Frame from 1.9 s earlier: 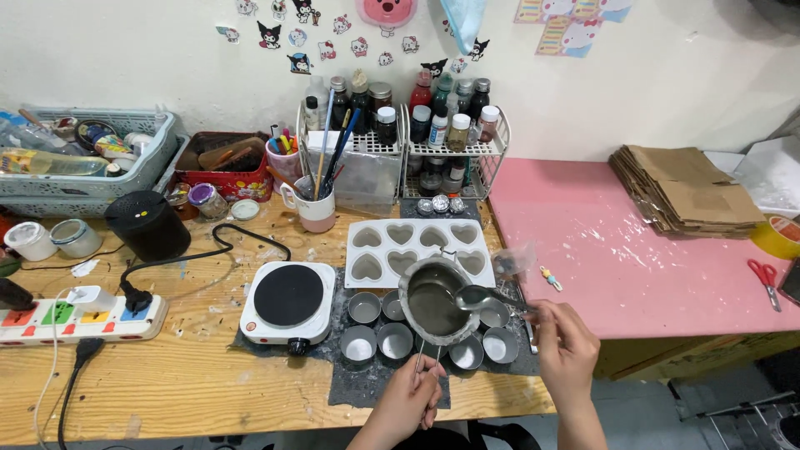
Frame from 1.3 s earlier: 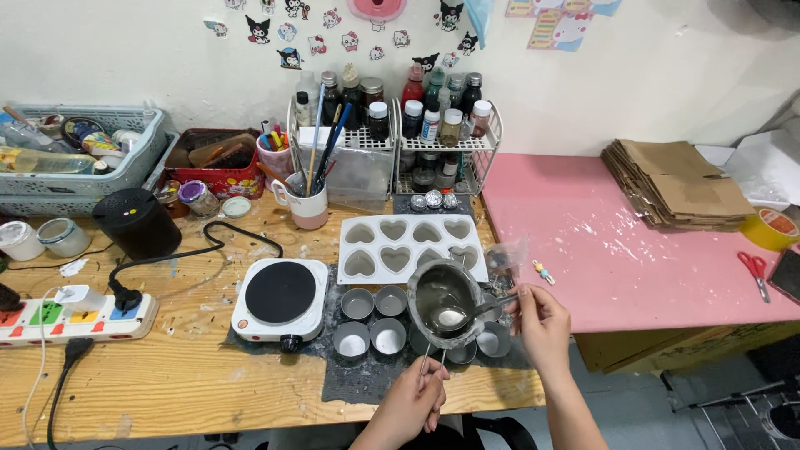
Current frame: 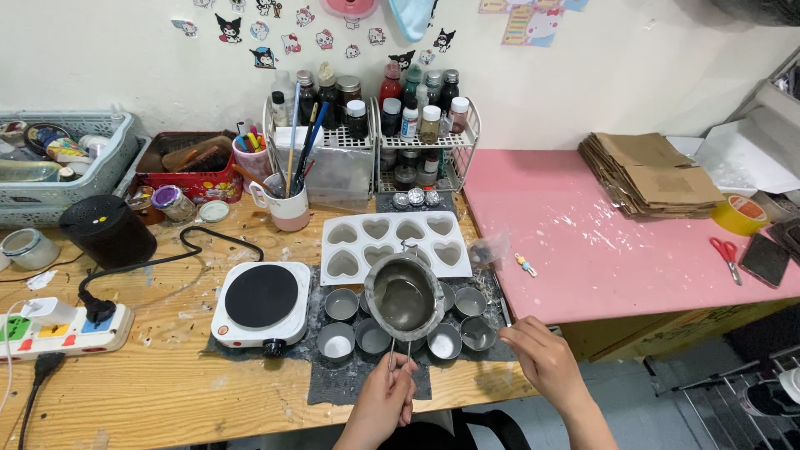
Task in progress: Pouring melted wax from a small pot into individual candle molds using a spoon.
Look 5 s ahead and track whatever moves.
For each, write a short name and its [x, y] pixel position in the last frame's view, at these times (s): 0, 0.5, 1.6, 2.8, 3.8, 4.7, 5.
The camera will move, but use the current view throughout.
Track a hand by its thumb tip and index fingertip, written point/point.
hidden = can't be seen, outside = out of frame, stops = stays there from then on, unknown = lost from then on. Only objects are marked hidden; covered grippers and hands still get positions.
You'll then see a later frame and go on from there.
small steel melting pot: [404, 296] [409, 307] [419, 311] [421, 309] [419, 304] [396, 303] [394, 300]
metal spoon: [495, 333] [491, 303] [456, 307] [461, 302] [458, 296] [437, 295] [434, 295]
left hand: [410, 369]/[414, 370] [409, 380]/[413, 385] [412, 386]/[407, 385] [413, 382]/[408, 381] [410, 382]/[411, 382] [386, 380]/[388, 383] [385, 376]/[388, 380]
right hand: [509, 342]/[503, 330] [544, 309]/[534, 303] [495, 328]/[484, 317] [503, 325]/[490, 313] [505, 316]/[492, 306] [485, 315]/[472, 302] [481, 314]/[468, 302]

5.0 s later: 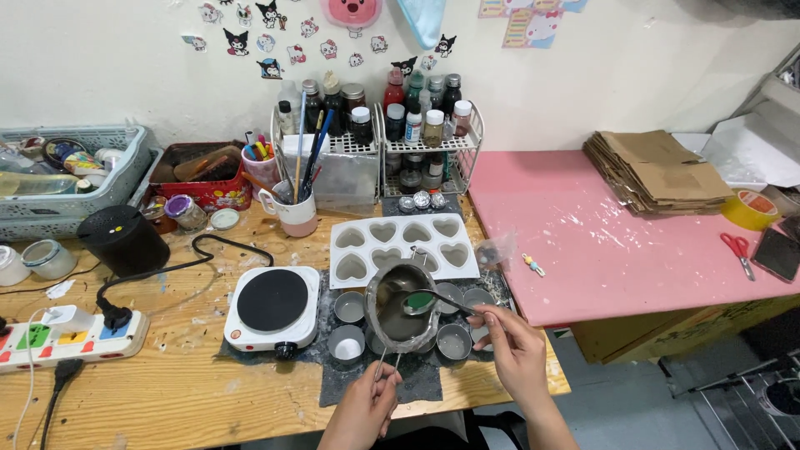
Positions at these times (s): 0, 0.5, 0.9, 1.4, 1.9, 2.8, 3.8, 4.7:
small steel melting pot: [402, 306] [398, 306] [397, 308] [391, 309] [392, 311] [393, 312] [356, 319] [360, 319]
metal spoon: [441, 300] [435, 303] [433, 300] [429, 298] [429, 297] [430, 299] [395, 305] [393, 307]
left hand: [395, 382]/[398, 386] [391, 380]/[393, 385] [391, 385]/[393, 385] [386, 385]/[385, 385] [387, 386]/[383, 384] [387, 387]/[383, 384] [353, 400]/[351, 397] [353, 395]/[347, 392]
right hand: [489, 318]/[475, 306] [484, 318]/[471, 307] [481, 317]/[468, 308] [476, 317]/[463, 306] [477, 316]/[464, 305] [475, 318]/[462, 307] [437, 321]/[424, 310] [433, 323]/[419, 313]

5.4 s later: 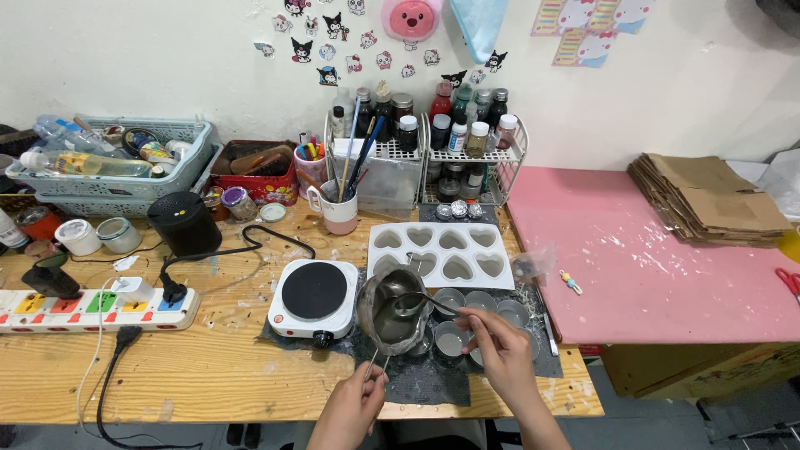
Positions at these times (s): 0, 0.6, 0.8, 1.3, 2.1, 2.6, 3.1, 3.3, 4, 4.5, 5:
small steel melting pot: [392, 310] [364, 310] [357, 313] [357, 314] [354, 313] [352, 313] [355, 303] [376, 293] [472, 279] [473, 276] [446, 272]
metal spoon: [431, 301] [404, 302] [397, 305] [394, 306] [394, 307] [393, 313] [412, 301] [458, 283] [499, 282] [494, 281] [472, 282]
left hand: [384, 385]/[384, 383] [357, 388]/[358, 389] [350, 392]/[348, 388] [348, 390]/[342, 384] [345, 390]/[339, 383] [347, 392]/[347, 390] [352, 377]/[356, 380] [372, 365]/[375, 370] [454, 344]/[455, 347] [457, 342]/[456, 345] [432, 335]/[435, 339]
right hand: [473, 320]/[459, 310] [448, 319]/[433, 308] [439, 321]/[425, 310] [435, 320]/[422, 310] [434, 323]/[421, 312] [441, 323]/[427, 313] [468, 316]/[454, 306] [519, 303]/[505, 294] [531, 292]/[524, 283] [526, 291]/[519, 285] [515, 285]/[505, 280]

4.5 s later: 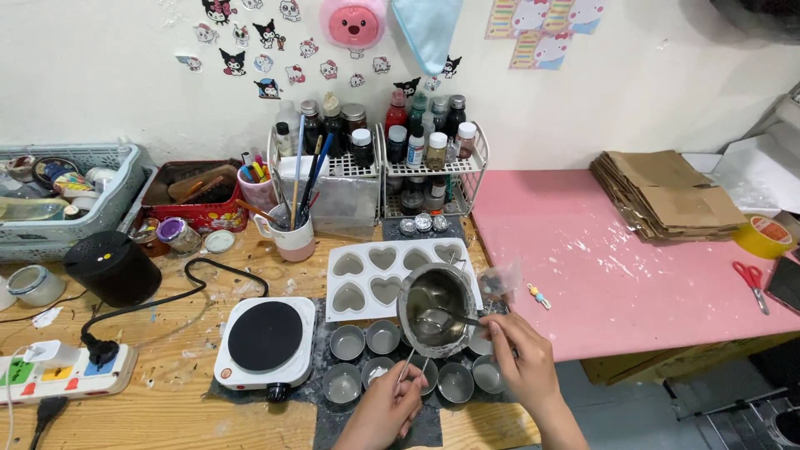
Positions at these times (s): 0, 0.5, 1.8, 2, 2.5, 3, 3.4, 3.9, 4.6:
small steel melting pot: [436, 309] [408, 304] [399, 305] [388, 302] [389, 301] [404, 304] [418, 308] [403, 304] [377, 300]
metal spoon: [458, 318] [434, 319] [427, 323] [470, 303] [520, 297] [449, 298] [442, 320] [492, 315] [518, 320]
left hand: [423, 386]/[422, 388] [395, 378]/[399, 382] [392, 380]/[395, 383] [383, 376]/[388, 379] [383, 374]/[389, 379] [397, 382]/[402, 382] [407, 385]/[411, 387] [400, 378]/[402, 381] [379, 374]/[383, 378]
right hand: [492, 327]/[484, 319] [480, 320]/[470, 315] [479, 312]/[466, 313] [536, 311]/[522, 307] [540, 334]/[536, 320] [485, 323]/[477, 313] [482, 303]/[470, 303] [549, 302]/[535, 301] [563, 315]/[553, 311]

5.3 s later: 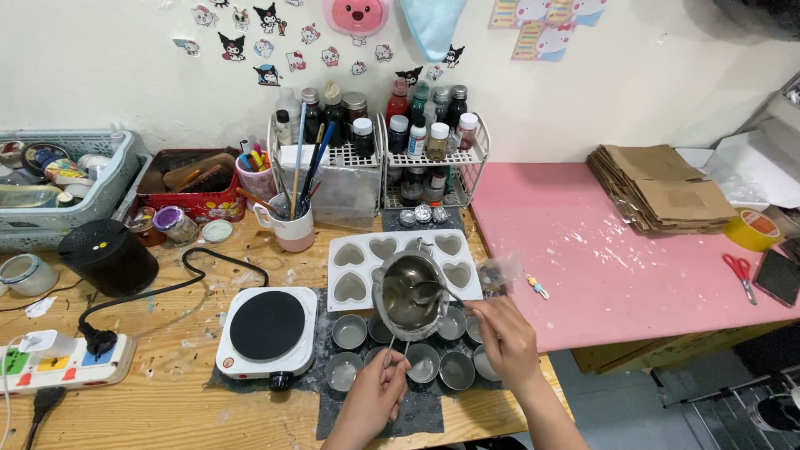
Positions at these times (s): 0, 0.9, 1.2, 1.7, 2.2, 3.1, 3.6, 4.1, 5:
small steel melting pot: [410, 294] [391, 287] [376, 285] [358, 292] [352, 307] [362, 303] [362, 304] [333, 300] [321, 311]
metal spoon: [448, 294] [491, 304] [489, 309] [451, 305] [447, 295] [431, 300] [422, 300] [393, 302] [371, 311]
left hand: [404, 371]/[407, 371] [390, 361]/[392, 361] [377, 359]/[381, 362] [361, 369]/[364, 371] [353, 382]/[349, 382] [355, 380]/[347, 378] [355, 382]/[346, 380] [338, 382]/[334, 381] [317, 395]/[311, 389]
right hand: [475, 310]/[467, 301] [534, 292]/[523, 290] [524, 301]/[516, 297] [477, 313]/[471, 307] [489, 302]/[480, 297] [476, 313]/[465, 305] [465, 315]/[454, 309] [435, 313]/[425, 302] [406, 322]/[394, 312]

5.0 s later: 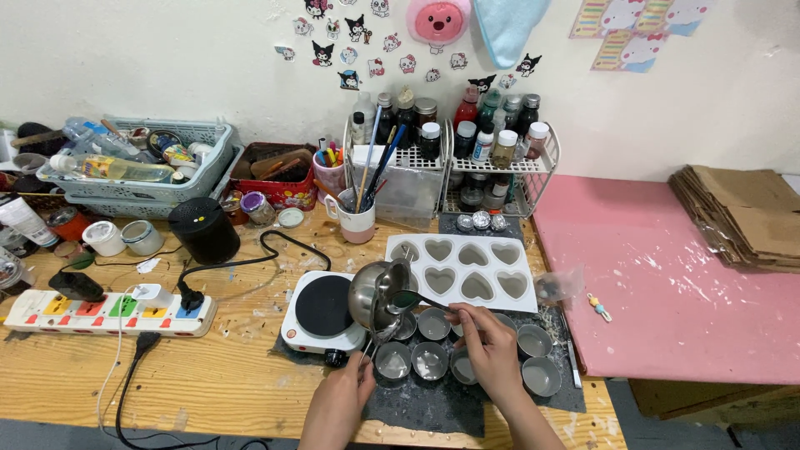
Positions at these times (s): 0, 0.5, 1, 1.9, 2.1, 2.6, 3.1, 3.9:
small steel melting pot: [379, 297] [370, 311] [370, 323] [382, 253] [384, 247] [384, 247] [411, 215] [471, 219]
metal spoon: [428, 301] [416, 314] [415, 326] [437, 260] [436, 257] [430, 256] [463, 232] [507, 238]
left hand: [369, 374]/[364, 368] [357, 391]/[354, 380] [352, 408]/[347, 396] [371, 318]/[363, 313] [372, 310]/[363, 310] [376, 309]/[370, 303] [407, 274]/[400, 270] [450, 269]/[447, 263]
right hand: [461, 315]/[450, 305] [461, 328]/[448, 317] [458, 340]/[445, 330] [471, 269]/[461, 260] [465, 266]/[456, 255] [467, 258]/[456, 252] [507, 233]/[493, 229] [541, 242]/[530, 236]

